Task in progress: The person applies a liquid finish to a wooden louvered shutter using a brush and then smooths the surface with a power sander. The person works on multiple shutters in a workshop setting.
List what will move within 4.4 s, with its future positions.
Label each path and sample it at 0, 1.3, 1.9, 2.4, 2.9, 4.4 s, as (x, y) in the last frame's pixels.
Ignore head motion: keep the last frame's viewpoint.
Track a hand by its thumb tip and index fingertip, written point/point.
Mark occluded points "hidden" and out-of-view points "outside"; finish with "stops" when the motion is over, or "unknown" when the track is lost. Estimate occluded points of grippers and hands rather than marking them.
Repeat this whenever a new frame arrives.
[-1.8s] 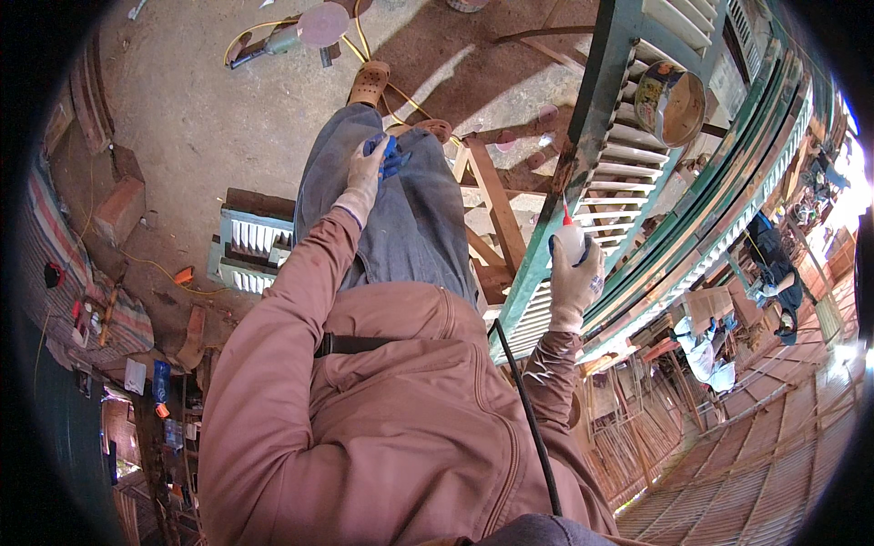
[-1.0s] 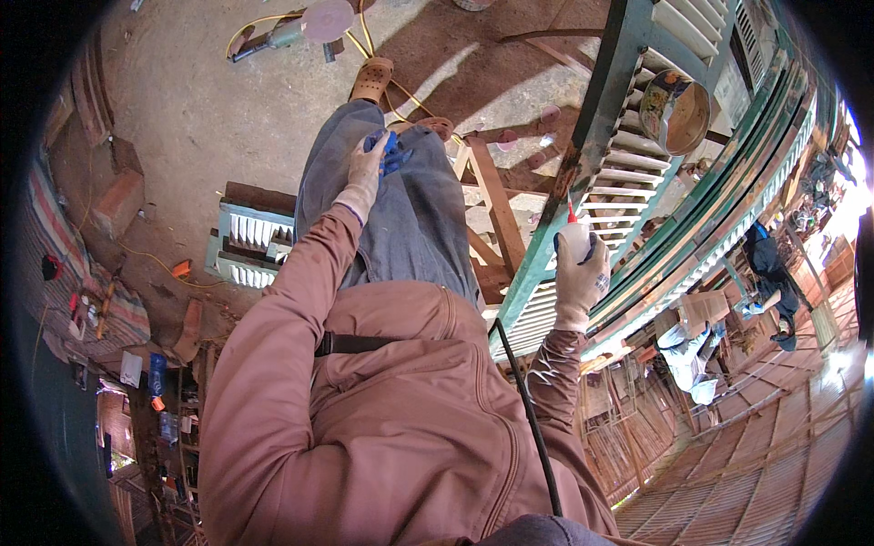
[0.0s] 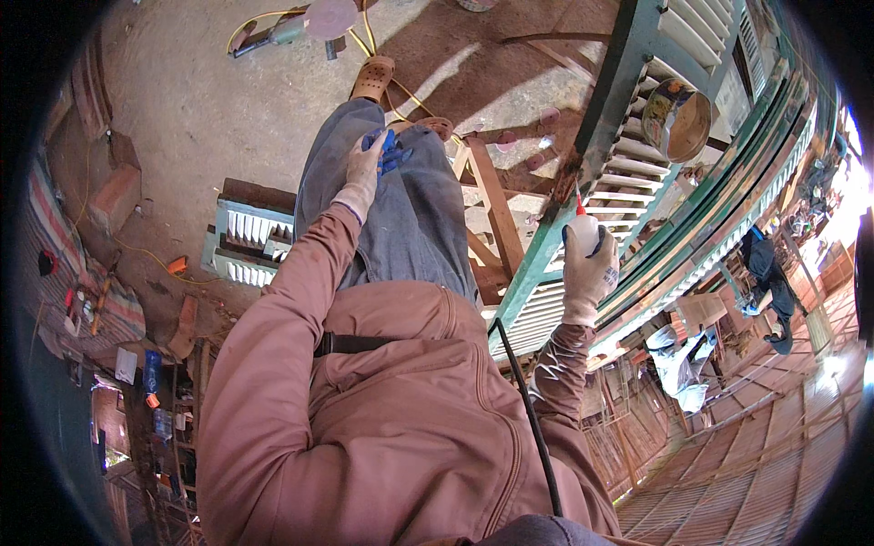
white glue bottle with red nozzle: (583, 229) (566, 235) (511, 285) (445, 322) (470, 318) (497, 324)
open tin can of brown filler: (677, 120) (677, 120) (677, 120) (675, 99) (666, 80) (626, 63)
left hand: (384, 130)/(383, 136) (373, 114)/(374, 116) (464, 40)/(455, 38) (657, 58)/(633, 58) (641, 44)/(620, 44) (567, 21)/(550, 21)
right hand: (569, 230)/(598, 230) (549, 237)/(582, 233) (506, 275)/(515, 284) (451, 319)/(447, 327) (479, 311)/(471, 319) (501, 319)/(501, 325)

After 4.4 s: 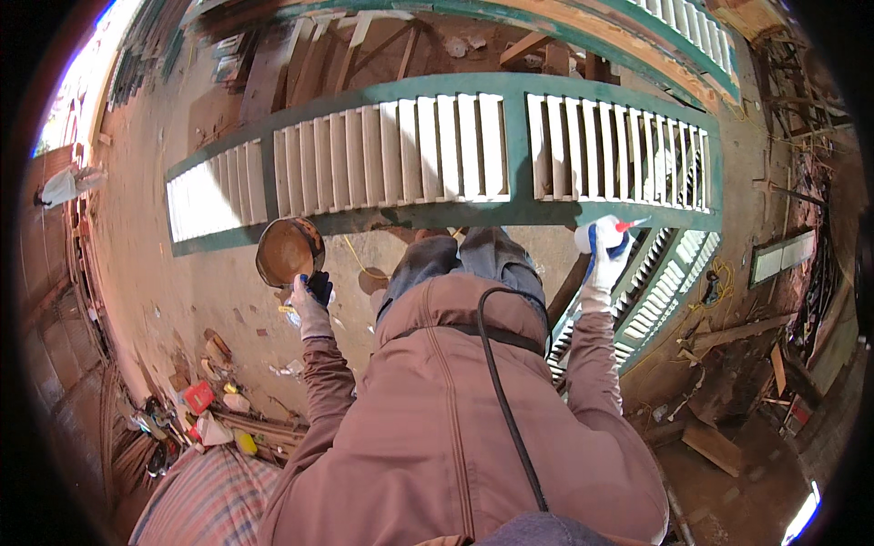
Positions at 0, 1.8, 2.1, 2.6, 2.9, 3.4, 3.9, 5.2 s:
white glue bottle with red nozzle: (606, 233) (331, 179) (314, 159) (289, 185) (211, 222) (211, 227) (229, 217) (225, 231)
open tin can of brown filler: (289, 253) (266, 303) (224, 257) (224, 218) (224, 218) (200, 226) stops
left hand: (298, 275)/(307, 272) (279, 317)/(284, 314) (233, 272)/(238, 270) (221, 242)/(215, 241) (216, 239)/(214, 236) (190, 234)/(184, 225) (223, 234)/(224, 220) (174, 217)/(171, 215)
right hand: (595, 232)/(618, 222) (325, 191)/(334, 162) (304, 173)/(318, 143) (279, 193)/(294, 164) (209, 236)/(212, 208) (209, 237)/(213, 213) (224, 231)/(231, 206) (220, 238)/(230, 218)

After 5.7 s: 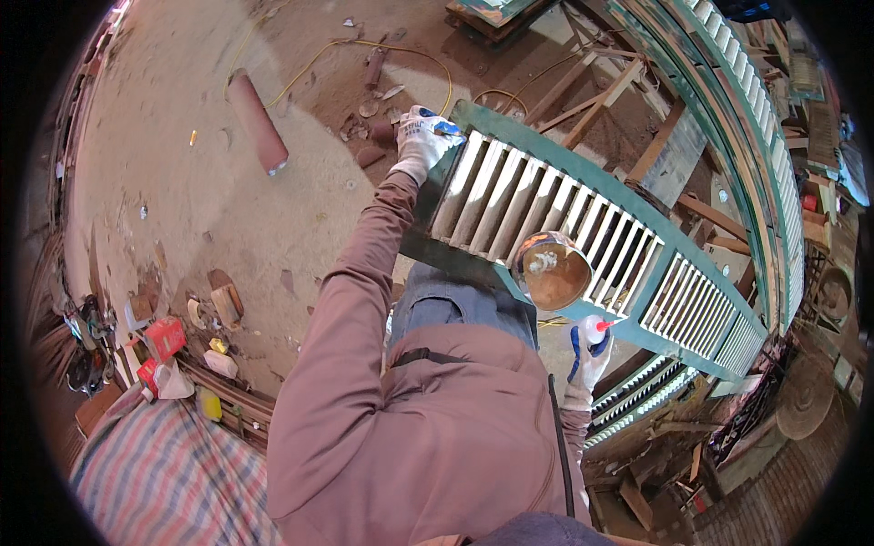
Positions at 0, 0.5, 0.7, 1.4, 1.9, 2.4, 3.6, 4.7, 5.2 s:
white glue bottle with red nozzle: (593, 330) (584, 318) (584, 312) (575, 319) (577, 317) (578, 316) (577, 321) (598, 288) (568, 156)
left hand: (456, 140)/(447, 125) (469, 134)/(422, 103) (469, 137)/(414, 110) (442, 122)/(416, 111) (456, 135)/(415, 107) (463, 146)/(415, 115) (455, 140)/(407, 128) (462, 114)/(412, 97) (483, 132)/(437, 96)
right hand: (578, 330)/(600, 317) (568, 317)/(591, 305) (566, 314)/(589, 301) (560, 318)/(583, 306) (559, 316)/(584, 303) (561, 316)/(586, 302) (559, 321)/(586, 307) (578, 292)/(609, 273) (549, 169)/(573, 136)

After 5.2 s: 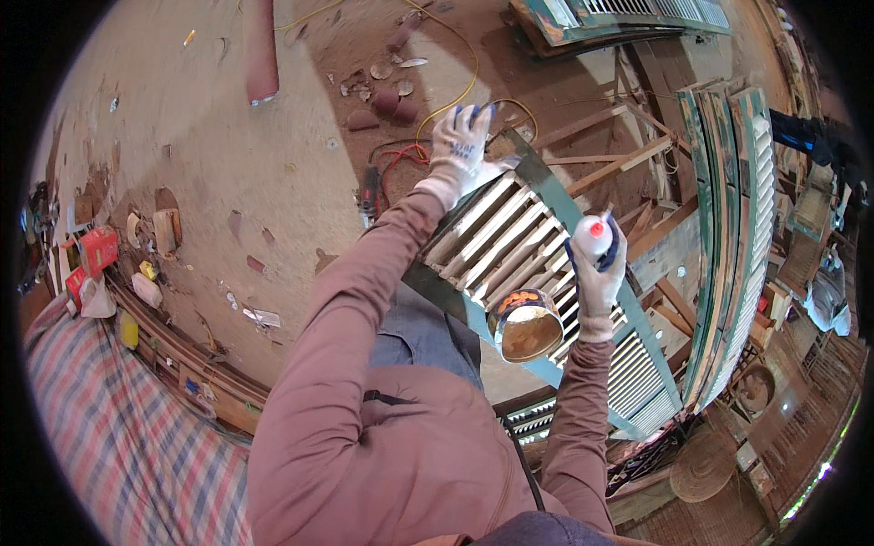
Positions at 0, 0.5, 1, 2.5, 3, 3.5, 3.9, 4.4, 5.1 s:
white glue bottle with red nozzle: (593, 236) (574, 180) (555, 160) (550, 153) (553, 153) (545, 144) (537, 133) (562, 146) (608, 239)
left hand: (512, 165)/(483, 108) (457, 142)/(431, 125) (448, 169)/(427, 155) (450, 170)/(432, 158) (450, 169)/(432, 157) (452, 169)/(433, 157) (452, 169)/(436, 159) (455, 167)/(445, 161) (467, 163)/(466, 163)
right hand: (570, 241)/(604, 218) (566, 190)/(571, 157) (560, 168)/(545, 141) (559, 157)/(537, 134) (562, 157)/(537, 135) (554, 146)/(528, 134) (555, 138)/(518, 119) (571, 162)/(552, 126) (595, 250)/(618, 221)

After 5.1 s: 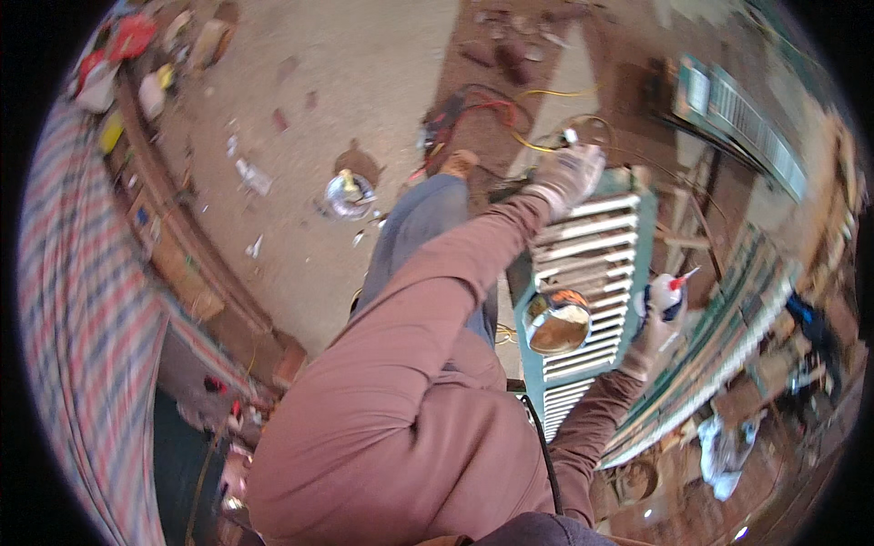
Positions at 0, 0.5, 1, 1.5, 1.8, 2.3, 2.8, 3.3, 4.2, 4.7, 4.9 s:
white glue bottle with red nozzle: (662, 292) (608, 388) (555, 402) (565, 402) (571, 402) (581, 406) (533, 375) (522, 380) (491, 310) (477, 260) (484, 244)
left hand: (603, 162)/(594, 159) (520, 166)/(512, 166) (512, 178)/(514, 148) (556, 292)/(563, 283) (548, 296)/(546, 290) (542, 309)/(548, 301) (505, 185)/(505, 171) (518, 175)/(498, 122) (525, 189)/(525, 133) (516, 181)/(512, 133) (476, 120)/(466, 99)
right hand: (650, 294)/(675, 283) (603, 387)/(624, 386) (553, 402)/(568, 400) (556, 401)/(577, 401) (561, 402)/(585, 400) (571, 403)/(593, 400) (521, 374)/(549, 374) (509, 374)/(538, 376) (475, 305)/(508, 298) (460, 253)/(494, 256) (464, 234)/(502, 241)

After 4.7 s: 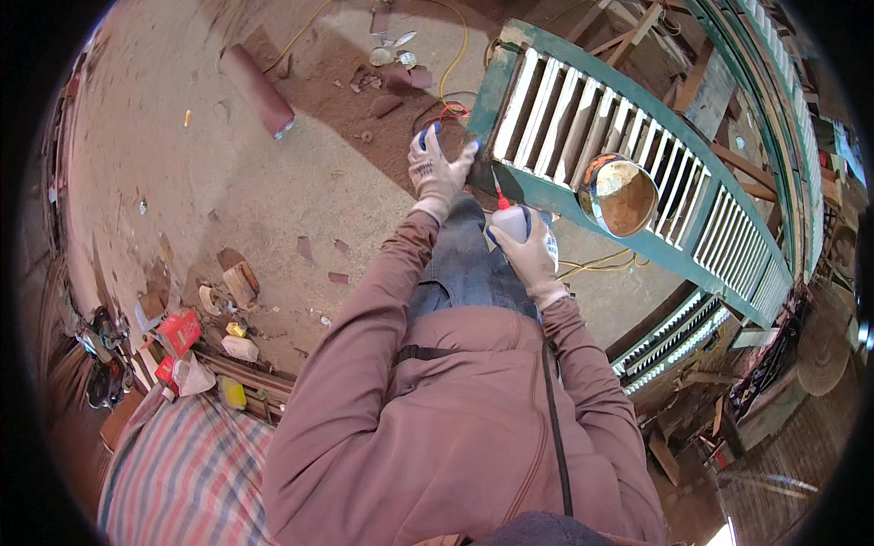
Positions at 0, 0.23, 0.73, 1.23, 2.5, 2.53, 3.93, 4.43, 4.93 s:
white glue bottle with red nozzle: (511, 222) (502, 207) (496, 190) (497, 191) (513, 217) (519, 222) (686, 293) (697, 297) (726, 275)
open tin can of brown filler: (617, 195) (617, 195) (617, 195) (617, 195) (617, 195) (617, 195) (595, 176) (601, 182) (671, 204)
left hand: (472, 147)/(432, 127) (409, 148)/(389, 145) (389, 203)/(375, 201) (383, 195)/(369, 194) (377, 165)/(368, 163) (378, 158)/(370, 156) (535, 127)/(517, 111) (549, 131)/(534, 113) (616, 131)/(610, 112)
right hand: (491, 232)/(522, 207) (479, 217)/(512, 191) (478, 199)/(507, 177) (480, 197)/(511, 174) (493, 229)/(524, 199) (500, 234)/(530, 203) (681, 293)/(690, 286) (696, 295)/(700, 291) (724, 279)/(729, 265)

